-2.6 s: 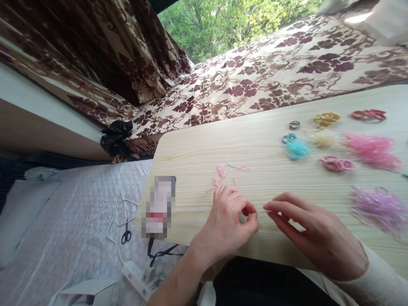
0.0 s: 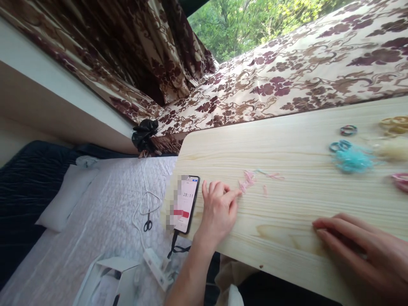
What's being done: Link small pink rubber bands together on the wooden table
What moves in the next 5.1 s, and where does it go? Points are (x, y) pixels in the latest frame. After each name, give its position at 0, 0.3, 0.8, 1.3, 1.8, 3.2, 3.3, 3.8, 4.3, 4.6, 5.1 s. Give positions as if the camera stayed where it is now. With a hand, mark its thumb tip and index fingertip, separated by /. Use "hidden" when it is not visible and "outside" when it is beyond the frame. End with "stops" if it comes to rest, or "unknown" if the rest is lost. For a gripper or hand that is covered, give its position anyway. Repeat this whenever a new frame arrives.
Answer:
small purple rubber band: (242, 190) (242, 190) (241, 194) (240, 191) (241, 190) (243, 188) (243, 188) (248, 192) (289, 217) (317, 232) (363, 248)
left hand: (232, 196)/(244, 193) (233, 196)/(246, 189) (237, 195)/(240, 196) (233, 193)/(239, 195) (237, 189)/(242, 195) (237, 189)/(243, 194) (237, 188)/(242, 194) (243, 192)/(250, 198) (283, 217)/(289, 216) (305, 232)/(312, 229) (296, 220)/(307, 218)
right hand: (318, 231)/(314, 229) (319, 231)/(312, 229) (318, 230)/(311, 228) (319, 229)/(312, 229) (318, 228)/(312, 229) (319, 226)/(312, 231) (321, 227)/(312, 231) (321, 226)/(311, 230) (333, 228)/(316, 226) (331, 239)/(311, 228) (372, 249)/(358, 254)

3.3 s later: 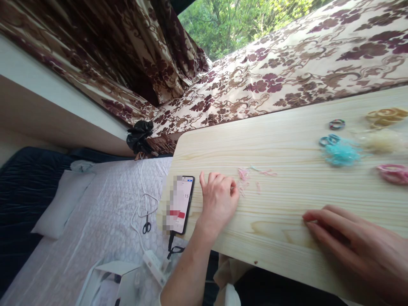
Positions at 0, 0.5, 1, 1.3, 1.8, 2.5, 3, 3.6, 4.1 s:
small purple rubber band: (237, 186) (242, 189) (280, 212) (306, 225) (349, 238) outside hidden hidden hidden
left hand: (231, 186)/(236, 192) (237, 190)/(243, 195) (275, 212)/(280, 211) (295, 226)/(301, 223) (286, 215)/(297, 212) (270, 207)/(277, 200) (251, 194)/(259, 190) (231, 189)/(239, 187) (238, 182)/(244, 178)
right hand: (310, 220)/(304, 225) (310, 219)/(303, 224) (321, 221)/(307, 219) (319, 232)/(301, 222) (357, 239)/(345, 244) outside outside/(393, 234) (302, 220)/(296, 225) (300, 221)/(294, 223)

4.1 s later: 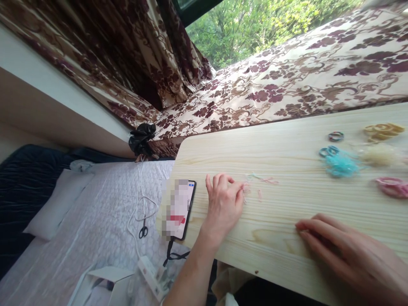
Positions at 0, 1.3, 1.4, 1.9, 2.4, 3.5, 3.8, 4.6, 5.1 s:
small turquoise rubber band: (256, 176) (256, 176) (256, 176) (255, 179) (257, 179) (311, 223) (389, 235) (344, 158) hidden
left hand: (240, 189)/(245, 185) (243, 184)/(252, 184) (241, 183)/(250, 184) (249, 177)/(251, 180) (252, 178)/(256, 184) (299, 221)/(310, 230) (283, 206)/(295, 213) (255, 198)/(263, 201) (254, 193)/(261, 196)
right hand: (301, 231)/(295, 233) (303, 232)/(295, 233) (303, 233)/(296, 234) (303, 232)/(296, 234) (304, 230)/(296, 232) (333, 229)/(320, 230) (403, 245)/(384, 238) (350, 154)/(352, 164) unknown

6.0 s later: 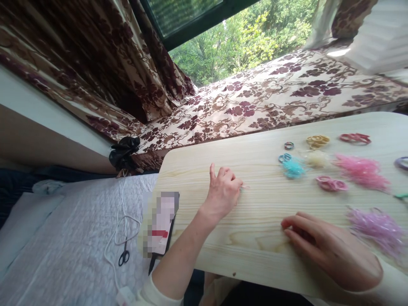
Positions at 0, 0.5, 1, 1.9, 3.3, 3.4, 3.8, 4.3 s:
small pale yellow rubber band: (242, 185) (240, 184) (247, 197) (270, 217) (318, 171) (305, 165) (301, 161) hidden
left hand: (237, 185)/(242, 187) (237, 184)/(239, 188) (242, 199)/(249, 202) (262, 218)/(271, 210) (223, 199)/(230, 199) (220, 199)/(226, 200) (217, 199)/(222, 199) (211, 202)/(216, 202)
right hand: (285, 228)/(281, 231) (286, 225)/(282, 230) (287, 228)/(282, 229) (279, 218)/(271, 215) (319, 170)/(318, 176) (307, 164)/(307, 169) (303, 160)/(302, 166) (281, 223)/(279, 223)

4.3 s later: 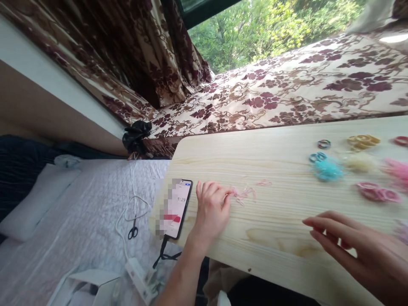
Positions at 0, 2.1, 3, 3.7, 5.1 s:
small translucent rubber band: hidden (241, 185) (252, 193) (315, 217) hidden
left hand: (229, 195)/(234, 195) (238, 186)/(240, 189) (247, 195)/(252, 201) (301, 216)/(315, 218) (235, 183)/(240, 182)

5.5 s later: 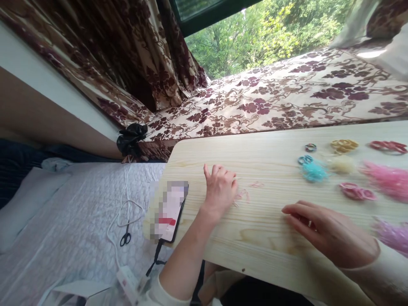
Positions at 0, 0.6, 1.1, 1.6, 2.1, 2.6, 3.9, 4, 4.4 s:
small translucent rubber band: hidden (240, 184) (248, 188) (267, 203) (279, 212) (315, 209) hidden hidden hidden
left hand: (234, 179)/(237, 179) (235, 175)/(237, 180) (242, 187)/(247, 193) (259, 204)/(268, 202) (268, 209)/(277, 209) (258, 204)/(269, 203) (230, 194)/(236, 194) (228, 194)/(234, 194) (214, 200)/(220, 200)
right hand: (286, 213)/(281, 217) (286, 212)/(282, 220) (285, 214)/(282, 219) (289, 212)/(283, 216) (289, 213)/(283, 218) (323, 209)/(318, 218) unknown

